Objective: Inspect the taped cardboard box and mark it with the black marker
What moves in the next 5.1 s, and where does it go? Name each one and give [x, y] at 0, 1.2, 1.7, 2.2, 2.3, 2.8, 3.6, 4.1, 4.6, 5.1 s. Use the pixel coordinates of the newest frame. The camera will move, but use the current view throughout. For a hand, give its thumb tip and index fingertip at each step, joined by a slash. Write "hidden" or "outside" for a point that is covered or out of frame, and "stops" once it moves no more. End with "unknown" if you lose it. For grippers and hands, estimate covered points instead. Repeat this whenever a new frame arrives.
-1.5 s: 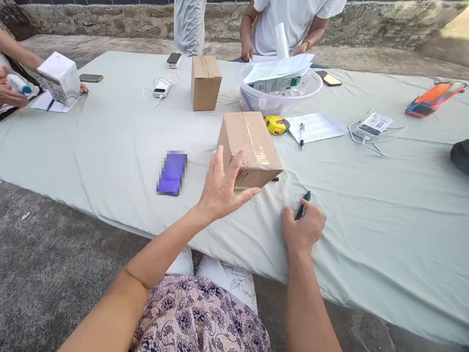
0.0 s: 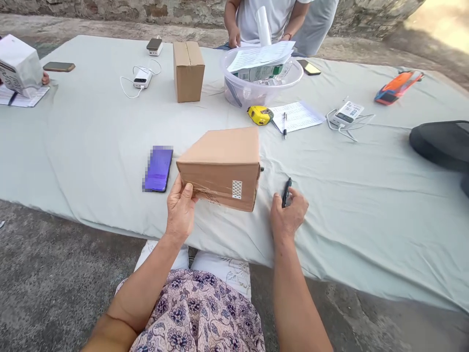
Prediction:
taped cardboard box with black scribbles: [221, 169] [259, 188] [238, 207] [219, 204] [214, 203] [198, 179] [234, 184] [236, 187] stops
black marker: [287, 192] hidden hidden [287, 202] stops
left hand: [193, 182]/[188, 167] [218, 239]/[190, 183] [194, 203]/[193, 184] [182, 196]/[187, 181] [177, 192]/[182, 177] [154, 179]/[159, 176] [178, 190]/[179, 175] [179, 190]/[180, 184] [176, 194]/[179, 194] [177, 192]/[177, 192]
right hand: [276, 195]/[285, 189] [324, 240]/[308, 193] [277, 223]/[278, 193] [253, 220]/[266, 190] [249, 220]/[260, 190] [247, 235]/[258, 197] [295, 221]/[294, 199] [291, 222]/[290, 201] [285, 221]/[283, 202] [282, 221]/[282, 201]

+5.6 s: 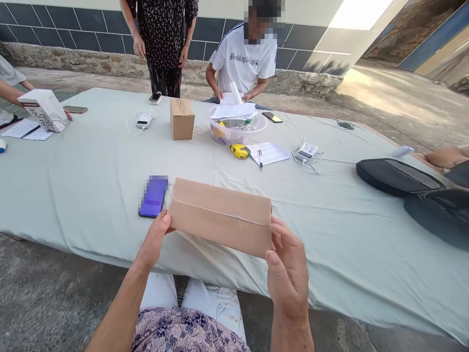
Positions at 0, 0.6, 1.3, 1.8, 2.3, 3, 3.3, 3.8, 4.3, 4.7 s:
taped cardboard box with black scribbles: [221, 216] [221, 212] [221, 211] [217, 202] [217, 202] [217, 202] [217, 202] [217, 202] [216, 212] [212, 208]
left hand: [167, 213]/[180, 208] [180, 228]/[176, 210] [176, 226]/[170, 210] [182, 220]/[177, 205] [173, 223]/[174, 211] [174, 222]/[176, 211] [175, 221]/[175, 211] [164, 199]/[167, 201] [171, 212]/[176, 202] [171, 210]/[171, 210]
right hand: [267, 248]/[271, 225] [269, 237]/[267, 225] [264, 232]/[265, 217] [241, 232]/[243, 220] [187, 262]/[180, 255] [143, 324]/[151, 284] [141, 312]/[129, 318] [279, 199]/[272, 197] [255, 210]/[252, 198] [246, 230]/[248, 217]

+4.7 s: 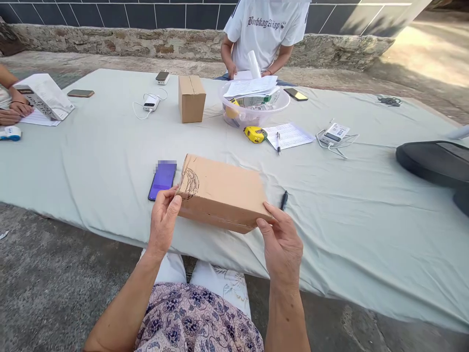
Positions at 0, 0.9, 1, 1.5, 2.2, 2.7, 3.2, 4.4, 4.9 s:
taped cardboard box with black scribbles: [222, 194] [221, 188] [221, 187] [225, 185] [225, 182] [225, 183] [225, 198] [229, 201] [232, 203]
left hand: [178, 195]/[179, 194] [180, 201]/[179, 198] [180, 200]/[179, 197] [184, 195]/[184, 190] [187, 191]/[186, 186] [187, 195]/[185, 188] [185, 209]/[179, 194] [173, 202]/[182, 188] [177, 206]/[182, 187]
right hand: [259, 217]/[261, 204] [255, 222]/[259, 210] [254, 222]/[258, 211] [257, 219]/[259, 209] [251, 211]/[254, 203] [249, 213]/[254, 207] [258, 222]/[255, 214] [261, 230]/[254, 217] [256, 234]/[259, 215]

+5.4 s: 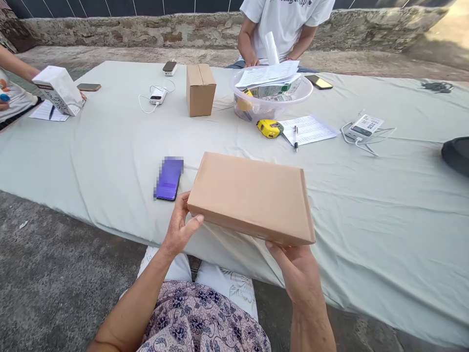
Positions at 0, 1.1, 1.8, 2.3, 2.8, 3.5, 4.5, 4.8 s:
taped cardboard box with black scribbles: [251, 198] [256, 206] [247, 204] [248, 214] [246, 197] [236, 192] [253, 201] [248, 199]
left hand: [201, 214]/[197, 195] [192, 216]/[195, 195] [196, 211]/[194, 196] [192, 228]/[196, 194] [195, 206]/[194, 187] [225, 187]/[203, 160] [233, 207]/[219, 166] [233, 206]/[220, 166]
right hand: [269, 236]/[275, 222] [282, 242]/[286, 221] [295, 251]/[275, 215] [290, 243]/[270, 219] [262, 242]/[265, 224] [238, 240]/[237, 228] [264, 232]/[293, 214] [245, 195]/[259, 187]

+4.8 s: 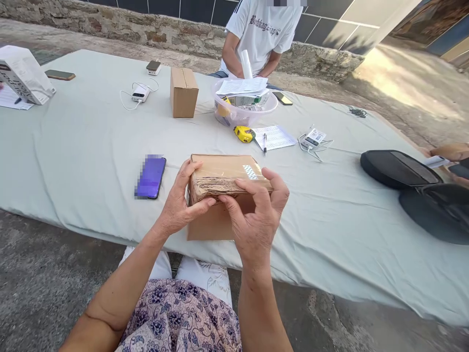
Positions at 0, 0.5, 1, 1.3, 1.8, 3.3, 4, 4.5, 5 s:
taped cardboard box with black scribbles: [225, 193] [219, 193] [220, 194] [227, 196] [227, 196] [215, 182] [227, 192] [226, 194] [218, 174]
black marker: [271, 194] [271, 194] [271, 194] [271, 194] hidden [337, 273] [250, 257] [309, 221] [269, 205]
left hand: [212, 199]/[201, 163] [216, 213]/[201, 166] [212, 220]/[203, 171] [211, 215]/[192, 167] [211, 219]/[192, 170] [213, 211]/[190, 173] [212, 211]/[185, 170] [210, 212]/[185, 169] [204, 191]/[187, 150]
right hand: [223, 189]/[233, 182] [223, 194]/[219, 190] [222, 193]/[216, 195] [290, 193]/[283, 182] [263, 203]/[262, 203] [285, 242]/[279, 227] [230, 244]/[220, 233] [279, 212]/[291, 199] [275, 215]/[263, 200]

